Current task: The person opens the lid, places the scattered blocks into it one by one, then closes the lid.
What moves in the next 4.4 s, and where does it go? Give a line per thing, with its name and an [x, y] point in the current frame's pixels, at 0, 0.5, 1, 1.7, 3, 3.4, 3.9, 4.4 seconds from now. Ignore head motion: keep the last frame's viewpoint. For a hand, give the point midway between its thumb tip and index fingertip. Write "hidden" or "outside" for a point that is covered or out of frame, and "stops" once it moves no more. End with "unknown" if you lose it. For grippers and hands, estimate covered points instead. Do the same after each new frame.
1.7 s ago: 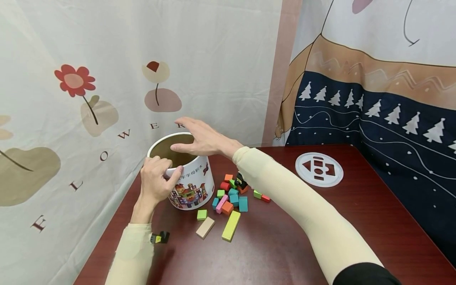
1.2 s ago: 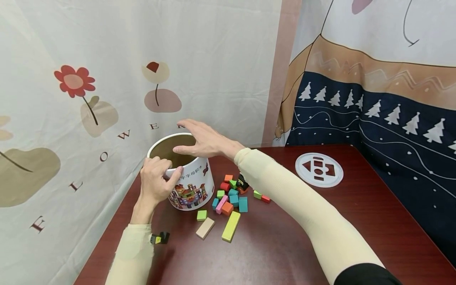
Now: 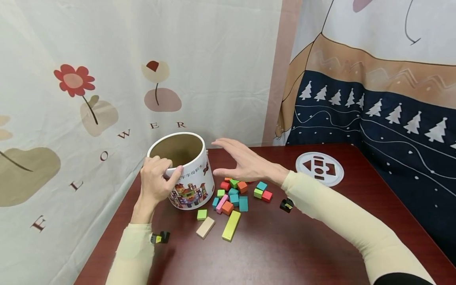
small red block: [267, 196] [267, 196] [267, 196] [267, 196] [267, 195] [267, 196] [268, 194] [265, 184]
right hand: [208, 159] [229, 167] [248, 179] [258, 194] [261, 197] [262, 197] [262, 195] [259, 185]

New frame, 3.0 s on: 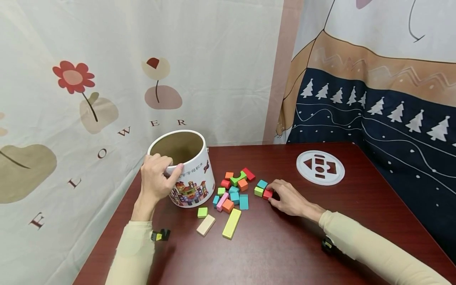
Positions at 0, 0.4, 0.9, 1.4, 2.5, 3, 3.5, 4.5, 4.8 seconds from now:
small red block: [268, 194] [268, 194] [269, 193] [266, 182] [245, 151] [221, 141] [200, 134] [182, 135] [183, 148]
right hand: [262, 196] [262, 196] [263, 193] [260, 183] [238, 153] [215, 143] [194, 136] [176, 135] [173, 135]

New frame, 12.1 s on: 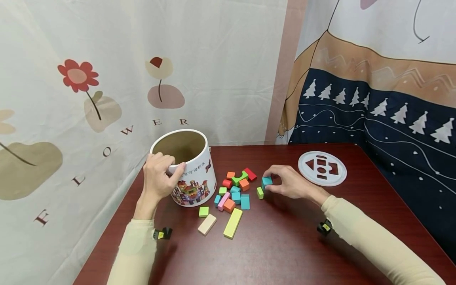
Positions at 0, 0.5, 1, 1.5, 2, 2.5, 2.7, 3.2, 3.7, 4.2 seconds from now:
small teal block: [267, 182] [263, 175] [256, 168] [241, 159] [225, 147] [207, 141] [200, 138] [187, 135] stops
right hand: [259, 184] [255, 177] [247, 170] [233, 162] [216, 150] [198, 142] [191, 140] [179, 136] stops

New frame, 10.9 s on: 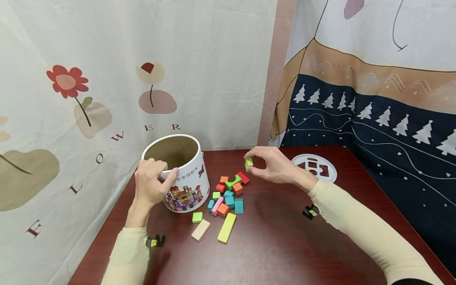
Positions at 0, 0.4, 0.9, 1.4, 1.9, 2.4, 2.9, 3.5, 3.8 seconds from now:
small lime green block: [249, 164] [231, 155] [199, 142] [182, 144] [178, 145] hidden hidden hidden hidden
right hand: [240, 166] [222, 157] [190, 144] [171, 144] [167, 146] [162, 141] [163, 142] [174, 145] [187, 152]

